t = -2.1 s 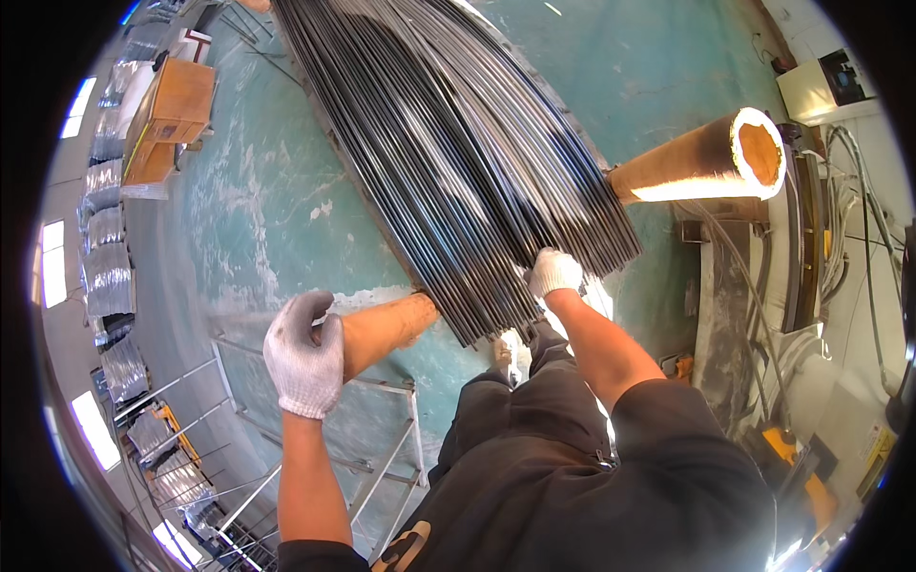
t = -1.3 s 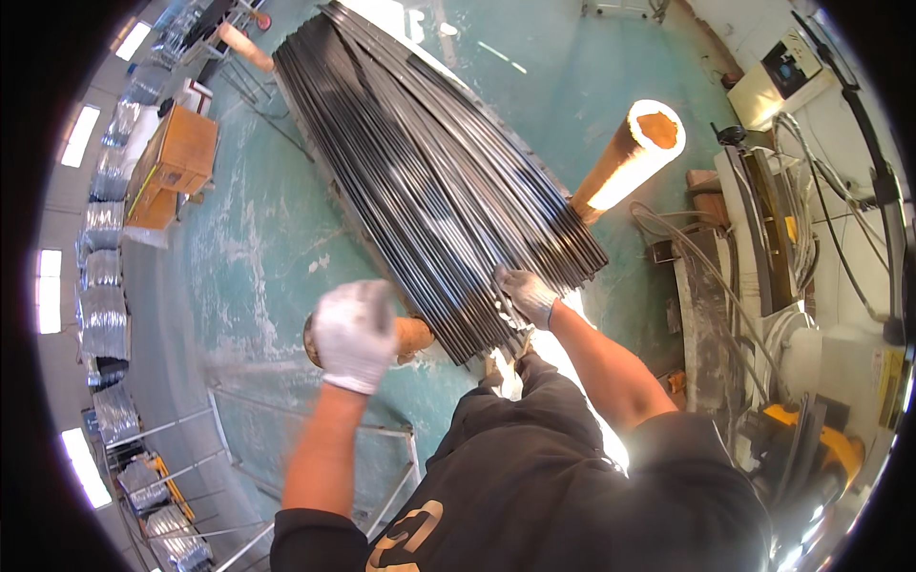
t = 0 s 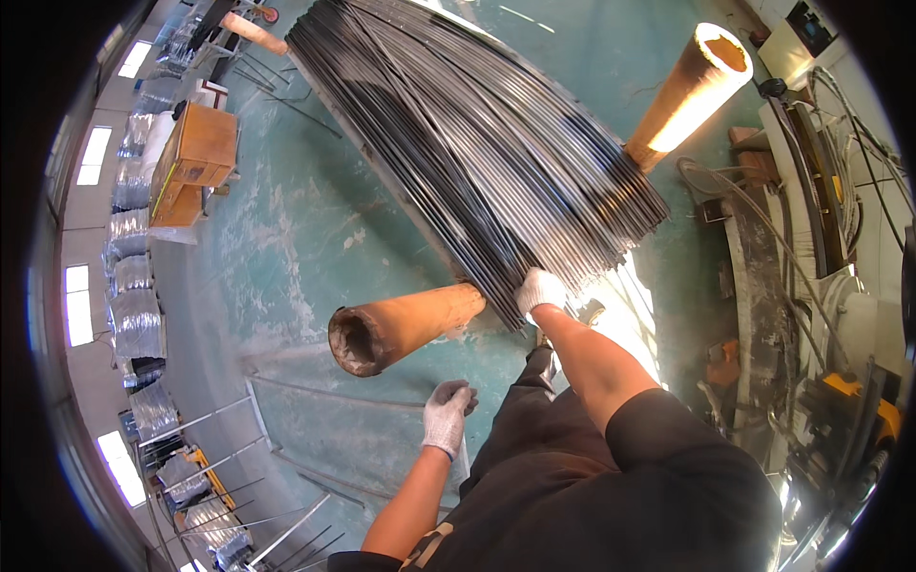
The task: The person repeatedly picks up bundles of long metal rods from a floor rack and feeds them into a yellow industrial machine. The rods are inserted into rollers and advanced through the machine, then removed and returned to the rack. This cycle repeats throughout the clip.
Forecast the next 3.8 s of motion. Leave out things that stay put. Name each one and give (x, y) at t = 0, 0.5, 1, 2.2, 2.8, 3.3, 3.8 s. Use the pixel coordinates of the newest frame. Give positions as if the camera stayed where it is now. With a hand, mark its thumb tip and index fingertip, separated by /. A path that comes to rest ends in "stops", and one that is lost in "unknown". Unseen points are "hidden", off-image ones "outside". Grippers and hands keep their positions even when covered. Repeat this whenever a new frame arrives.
bundle of long dark metal rods: (441, 169) (505, 181) (644, 421) (849, 474) (845, 444) (847, 440) (841, 415)
left hand: (465, 388)/(466, 383) (508, 319)/(512, 319) (567, 234)/(577, 245) (897, 223)/(898, 231) (889, 269)/(889, 284) (881, 247)/(877, 257) (886, 253)/(884, 264)
right hand: (521, 286)/(532, 285) (578, 311)/(589, 298) (675, 527)/(682, 529) (819, 525)/(825, 514) (829, 484)/(827, 485) (829, 500)/(829, 491) (779, 505)/(776, 493)

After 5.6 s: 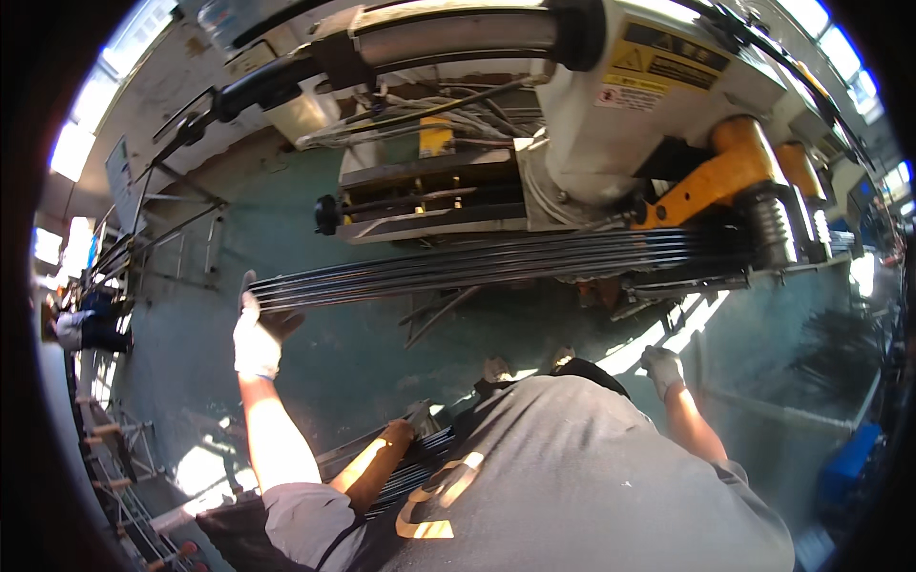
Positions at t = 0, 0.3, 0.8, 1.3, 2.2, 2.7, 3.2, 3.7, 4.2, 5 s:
bundle of long dark metal rods: (615, 252) (660, 258) (670, 298) (677, 279) (761, 251) (795, 257) (805, 258) (799, 256) stops
left hand: (242, 292)/(255, 273) (221, 296)/(247, 270) (428, 322)/(447, 308) (544, 294)/(536, 283) (448, 250)/(494, 224) outside unknown
right hand: (645, 357)/(645, 363) (641, 347)/(640, 359) (667, 345)/(670, 344) (685, 323)/(683, 329) (793, 249)/(779, 240) (776, 221)/(765, 219) (768, 239)/(779, 216) (758, 238)/(763, 217) (764, 231)/(764, 216) (764, 231)/(766, 216)

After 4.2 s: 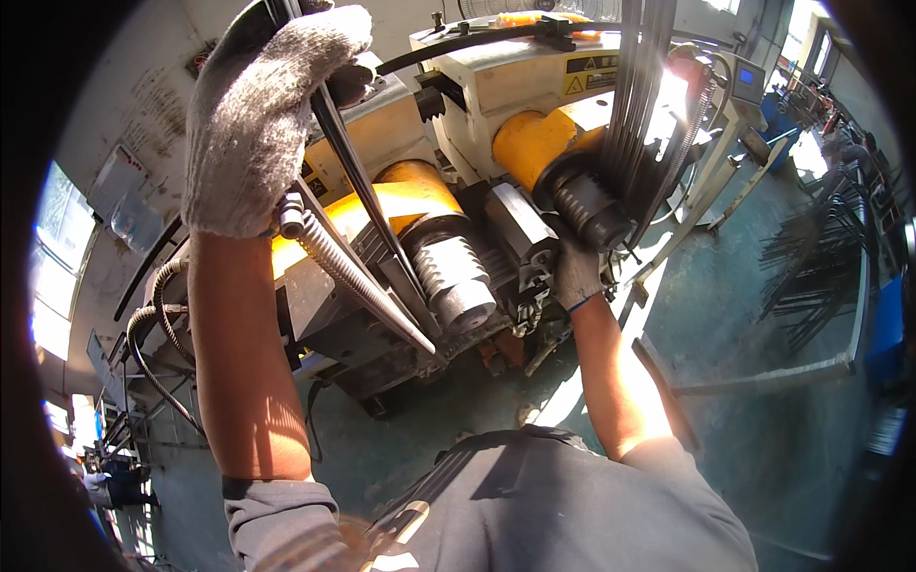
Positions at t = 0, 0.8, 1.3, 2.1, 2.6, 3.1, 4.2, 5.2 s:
bundle of long dark metal rods: (515, 272) (513, 271) (510, 276) (514, 273) (555, 301) (788, 426) hidden hidden
left hand: (305, 50)/(330, 26) (294, 57)/(317, 38) (278, 109)/(299, 94) (246, 115)/(270, 109) (221, 189)/(205, 139) (470, 459)/(472, 431) (545, 553)/(532, 548) outside
right hand: (550, 238)/(542, 221) (551, 239)/(544, 220) (549, 246)/(542, 239) (541, 258)/(535, 229) (558, 264)/(552, 255) (808, 373)/(806, 374) (723, 419)/(729, 413) (392, 558)/(363, 541)

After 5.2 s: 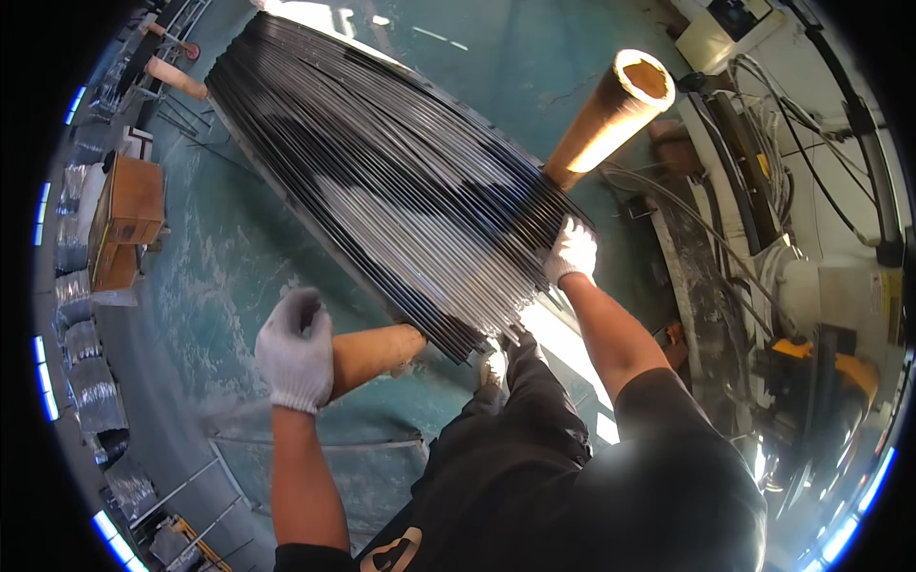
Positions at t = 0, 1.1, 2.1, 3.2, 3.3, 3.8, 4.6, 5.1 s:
bundle of long dark metal rods: hidden hidden (536, 316) (799, 424) (806, 430) (823, 411) (819, 408) (798, 376)
left hand: (318, 313)/(313, 294) (322, 324)/(317, 304) (504, 308)/(511, 307) (863, 333)/(862, 325) (877, 309)/(876, 301) (822, 190)/(824, 206) (826, 220)/(824, 232) (822, 223)/(823, 234)
right hand: (541, 251)/(571, 215) (528, 248)/(539, 240) (648, 474)/(661, 462) (761, 478)/(763, 470) (767, 486)/(768, 478) (805, 468)/(808, 461) (808, 464)/(809, 448) (773, 469)/(767, 455)

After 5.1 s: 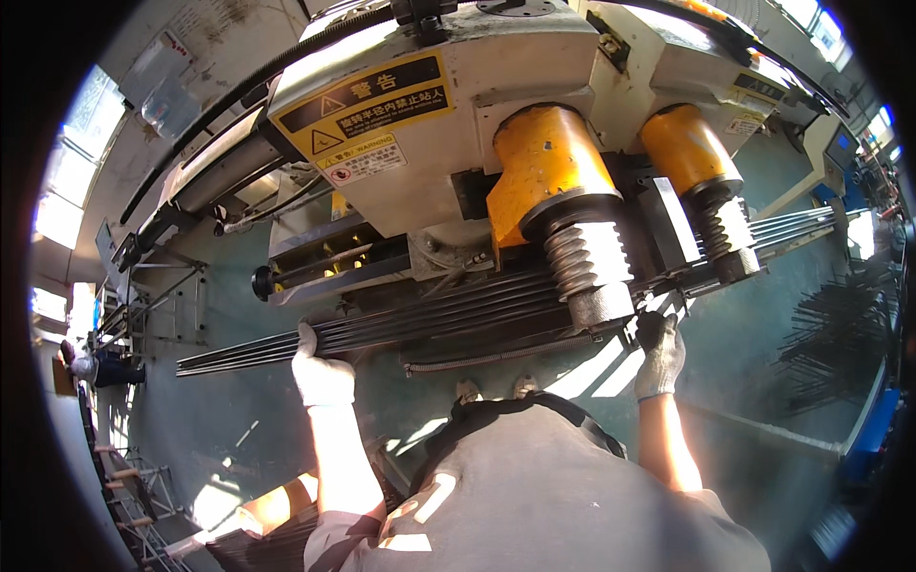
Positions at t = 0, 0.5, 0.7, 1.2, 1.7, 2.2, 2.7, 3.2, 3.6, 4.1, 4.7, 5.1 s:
bundle of long dark metal rods: (530, 296) (457, 312) (415, 316) (384, 314) (485, 298) (570, 324) (553, 332) (552, 281) (565, 282) (631, 293) (642, 292) (644, 285)
left hand: (300, 324)/(314, 312) (328, 330)/(343, 314) (260, 343)/(270, 327) (187, 359)/(189, 349) (182, 364)/(189, 351) (205, 386)/(219, 365) (344, 367)/(349, 360) (308, 355)/(320, 334) (276, 348)/(290, 328) (151, 287)/(170, 256) outside outside
right hand: (673, 318)/(653, 315) (618, 329)/(608, 338) (614, 367)/(606, 380) (555, 410)/(554, 420) (557, 408)/(554, 418) (567, 371)/(571, 370) (601, 358)/(604, 360) (620, 336)/(617, 333) (684, 272)/(671, 265) (685, 247)/(666, 249) (656, 249)/(662, 221) (660, 249)/(659, 223)

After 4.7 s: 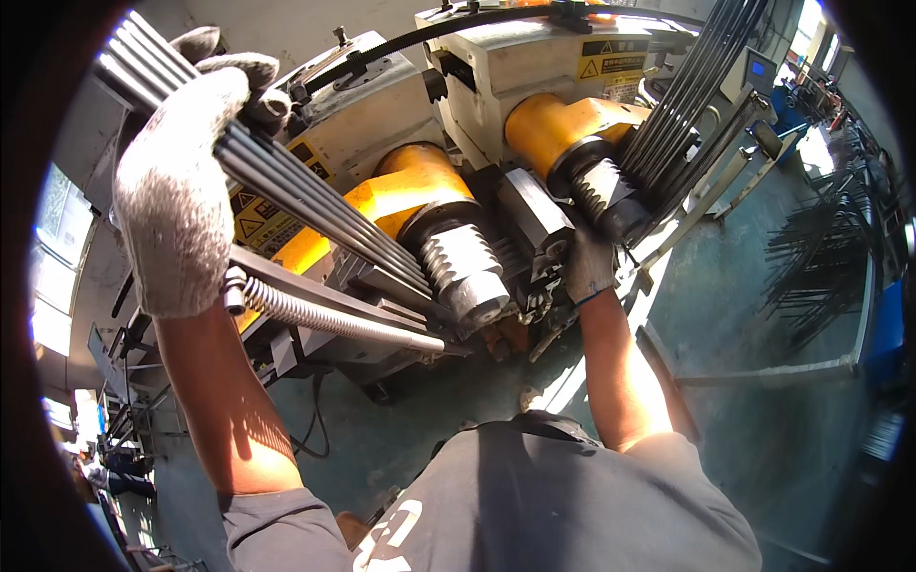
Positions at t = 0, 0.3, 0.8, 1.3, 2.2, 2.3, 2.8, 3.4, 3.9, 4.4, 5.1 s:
bundle of long dark metal rods: (518, 272) (523, 266) (523, 266) (524, 265) (524, 269) (523, 270) (518, 264) (522, 265) (635, 340) (828, 425) hidden
left hand: (202, 106)/(203, 81) (315, 25)/(324, 9) (340, 13)/(349, 6) (350, 2)/(355, 3) (279, 147)/(308, 118) (245, 159)/(280, 131) (203, 174)/(245, 150) (212, 156)/(250, 126) (269, 534)/(140, 361) (565, 457)/(572, 440) (646, 464)/(639, 458)
right hand: (563, 235)/(560, 207) (567, 234)/(557, 210) (567, 218)/(557, 211) (567, 225)/(555, 213) (568, 229)/(557, 228) (562, 232)/(550, 226) (558, 234)/(548, 221) (555, 233)/(543, 220) (620, 295)/(618, 282) (845, 372)/(845, 374) (852, 316)/(868, 308)

